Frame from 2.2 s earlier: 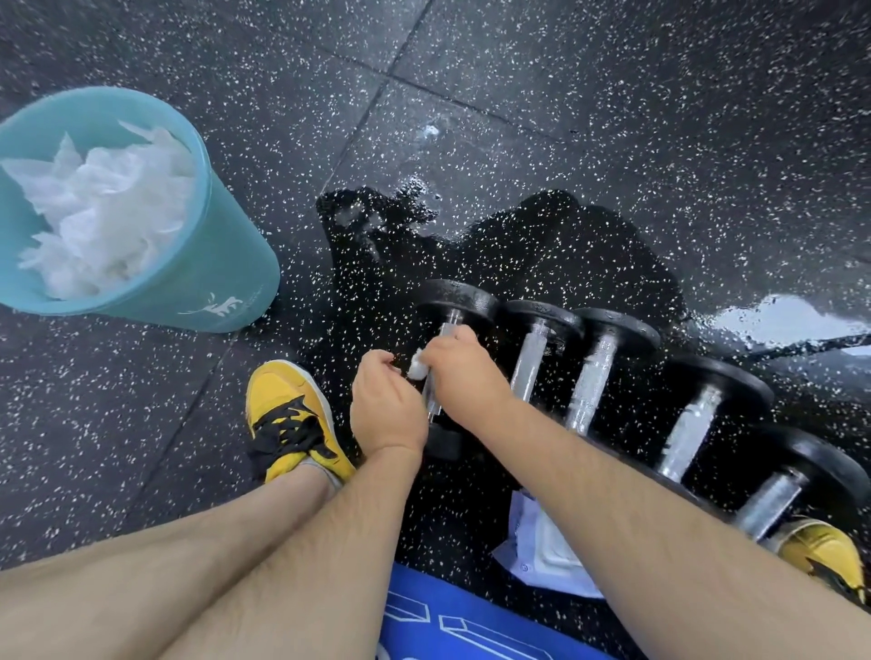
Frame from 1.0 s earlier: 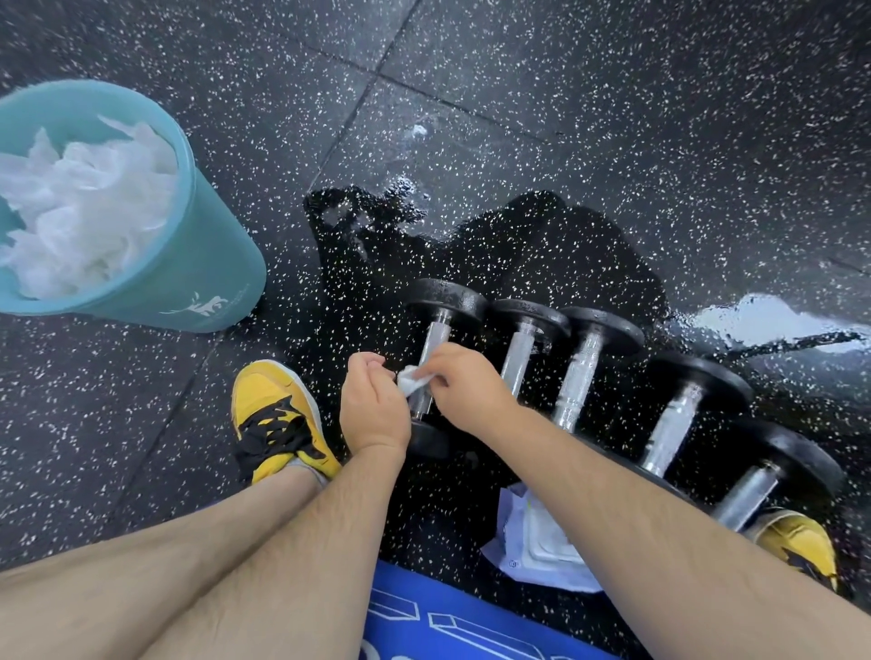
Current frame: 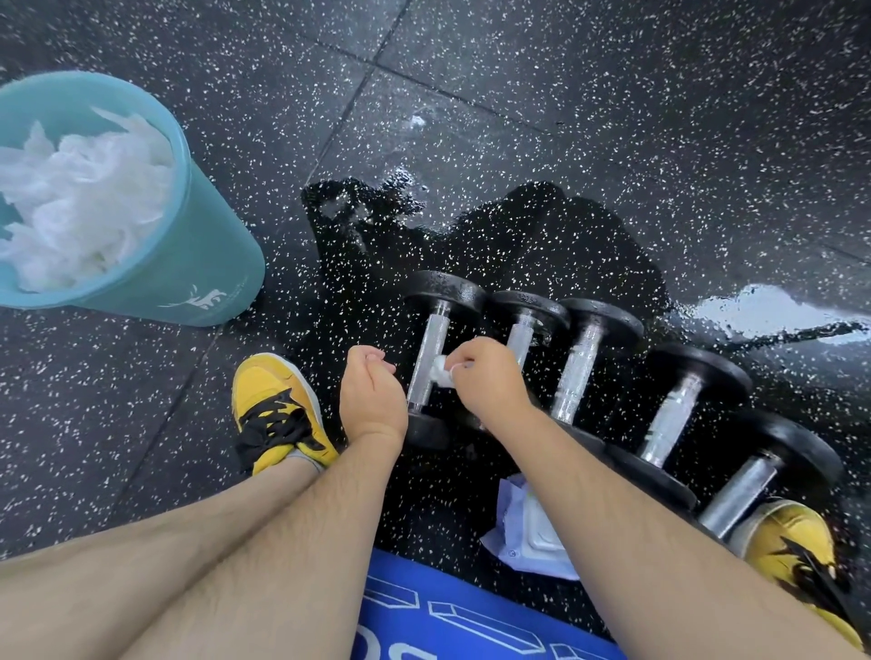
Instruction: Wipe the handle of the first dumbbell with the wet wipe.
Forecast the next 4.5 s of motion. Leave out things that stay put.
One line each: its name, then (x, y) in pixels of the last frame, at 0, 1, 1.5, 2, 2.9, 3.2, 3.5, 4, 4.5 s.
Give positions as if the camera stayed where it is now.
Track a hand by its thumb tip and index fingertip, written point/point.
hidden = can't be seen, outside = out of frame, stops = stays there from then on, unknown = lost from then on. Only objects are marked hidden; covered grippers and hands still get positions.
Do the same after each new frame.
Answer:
white wet wipe: (441, 370) (409, 355) (414, 379) (420, 403) (409, 377) (408, 391) (433, 325) (465, 370) (468, 364)
left hand: (370, 365)/(385, 359) (370, 361)/(385, 360) (369, 359)/(383, 359) (368, 362)/(385, 362) (369, 360)/(387, 361) (369, 361)/(387, 363) (370, 359)/(388, 360) (433, 332)/(433, 349) (438, 335)/(446, 343)
right hand: (471, 370)/(446, 374) (420, 372)/(415, 383) (426, 384)/(393, 374) (440, 409)/(406, 403) (441, 404)/(403, 398) (440, 400)/(410, 403) (460, 350)/(437, 346) (471, 367)/(457, 356) (489, 357)/(459, 349)

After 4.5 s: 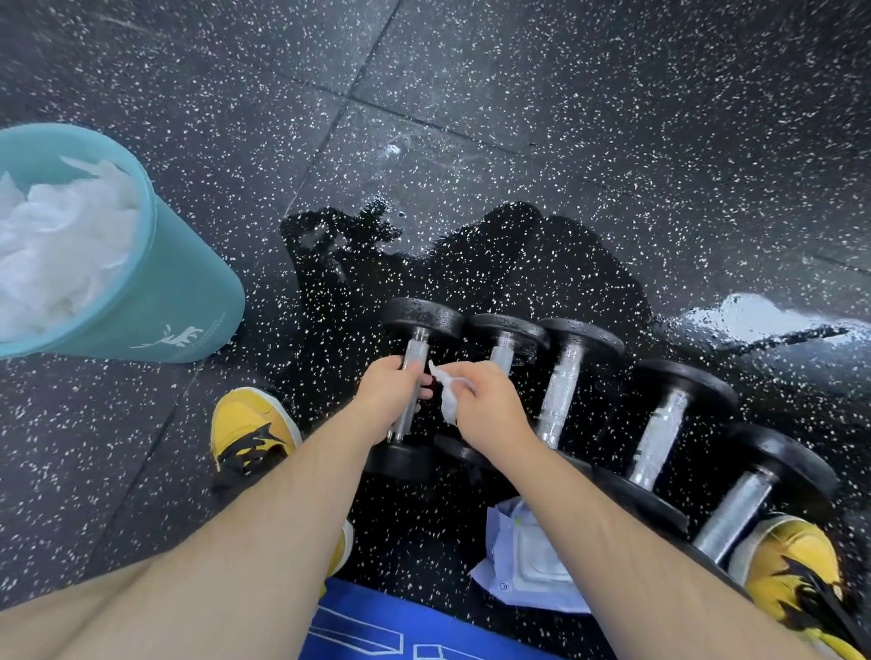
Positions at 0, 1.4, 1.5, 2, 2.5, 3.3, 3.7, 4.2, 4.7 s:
white wet wipe: (446, 392) (413, 346) (416, 347) (414, 350) (410, 352) (418, 378) (414, 387) (418, 386) (420, 375)
left hand: (417, 362)/(426, 370) (402, 339)/(405, 352) (405, 337)/(410, 350) (404, 339)/(409, 367) (395, 350)/(399, 374) (399, 363)/(400, 394) (396, 375)/(401, 402) (404, 381)/(404, 393) (403, 392)/(435, 363)
right hand: (467, 383)/(437, 377) (412, 376)/(410, 351) (410, 378)/(411, 344) (374, 396)/(415, 339) (393, 401)/(402, 343) (462, 399)/(441, 404) (459, 399)/(442, 406) (461, 397)/(445, 406) (436, 359)/(439, 379)

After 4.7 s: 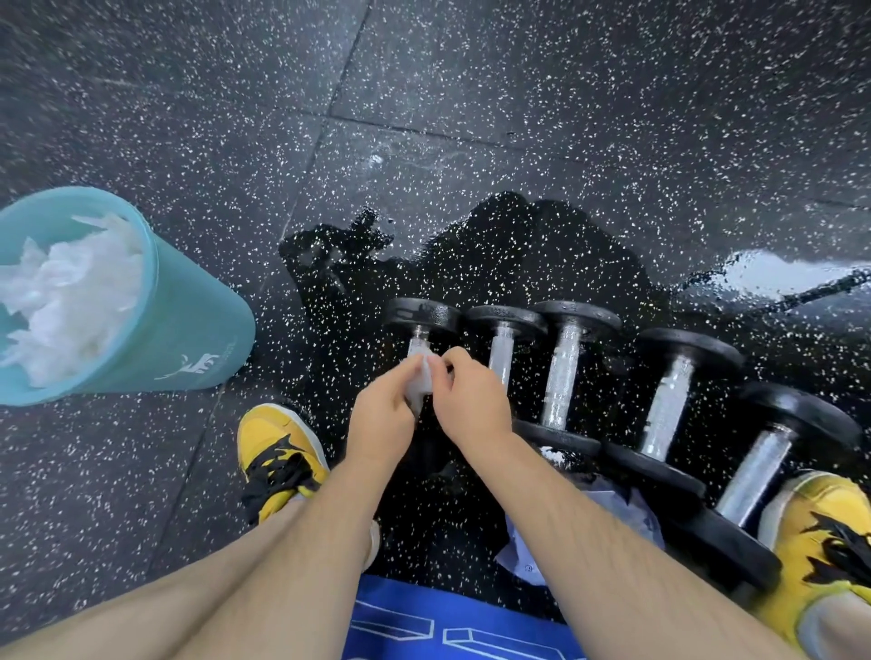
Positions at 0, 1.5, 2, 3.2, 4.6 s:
white wet wipe: (421, 373) (390, 390) (395, 427) hidden (464, 369)
left hand: (406, 391)/(432, 360) (361, 396)/(380, 371) (362, 397)/(382, 372) (356, 398)/(370, 381) (470, 384)/(472, 384)
right hand: (433, 355)/(440, 374) (406, 384)/(403, 386) (398, 416)/(398, 426) (404, 416)/(394, 414) (480, 390)/(476, 408)

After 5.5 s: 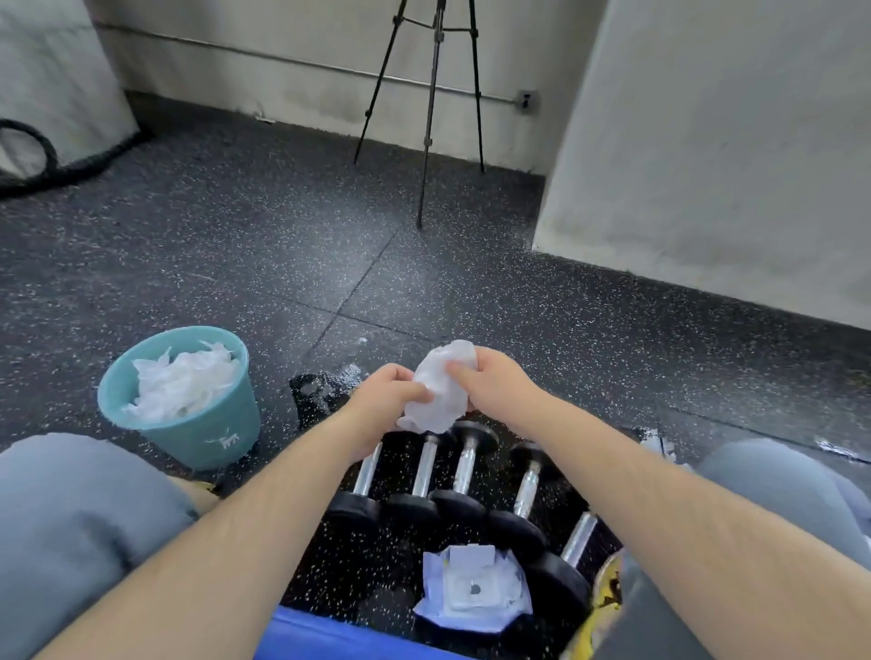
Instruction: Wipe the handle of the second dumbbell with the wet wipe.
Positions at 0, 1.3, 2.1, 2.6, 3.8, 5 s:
white wet wipe: (438, 388) (422, 405) (378, 441) (379, 447) stops
left hand: (431, 398)/(419, 389) (408, 395)/(410, 398) (368, 442)/(371, 447) (383, 436)/(378, 450) (373, 441)/(378, 444) (368, 440)/(368, 439)
right hand: (453, 366)/(437, 366) (442, 393)/(437, 405) (389, 461)/(386, 456) (385, 473)/(383, 457) (381, 474)/(386, 452) (395, 461)/(386, 446)

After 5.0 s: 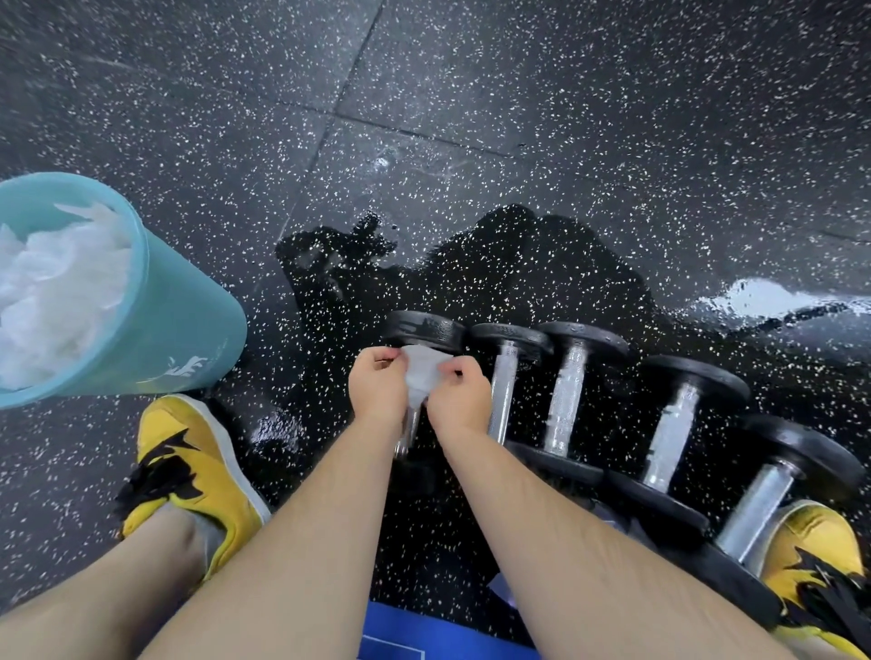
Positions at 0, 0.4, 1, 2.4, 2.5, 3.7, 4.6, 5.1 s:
white wet wipe: (422, 372) (422, 354) (426, 362) (418, 371) (419, 363) (422, 391) (404, 413) (409, 399)
left hand: (403, 354)/(403, 354) (412, 363)/(416, 386) (425, 352)/(417, 365) (428, 384)/(402, 385) (432, 372)/(404, 375) (408, 392)/(408, 397) (388, 374)/(404, 376) (407, 384)/(418, 391)
right hand: (450, 386)/(433, 368) (422, 363)/(409, 373) (446, 369)/(436, 369) (479, 387)/(474, 365) (475, 389)/(471, 365) (458, 381)/(440, 363) (426, 378)/(417, 397) (430, 360)/(413, 371)

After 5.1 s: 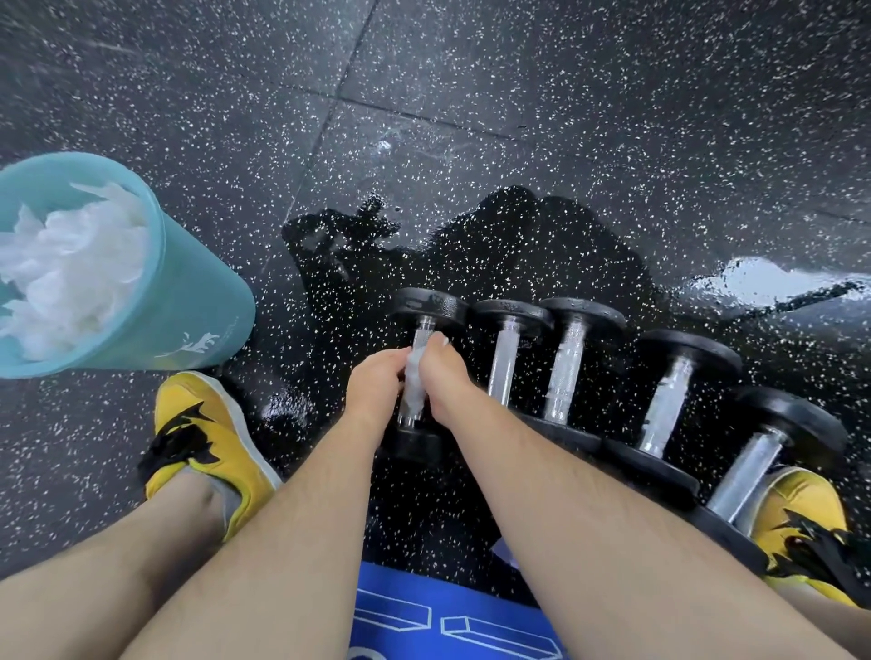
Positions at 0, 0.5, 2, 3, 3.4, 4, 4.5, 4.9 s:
white wet wipe: (414, 376) (407, 350) (412, 381) (419, 411) (405, 404) (421, 376) (421, 380) (402, 390)
left hand: (412, 359)/(422, 367) (392, 350)/(408, 356) (404, 387)/(403, 386) (433, 433)/(418, 411) (394, 399)/(395, 407) (418, 385)/(417, 398) (392, 373)/(408, 393) (373, 373)/(391, 378)
right hand: (434, 338)/(418, 349) (427, 378)/(427, 359) (427, 395)/(430, 399) unknown

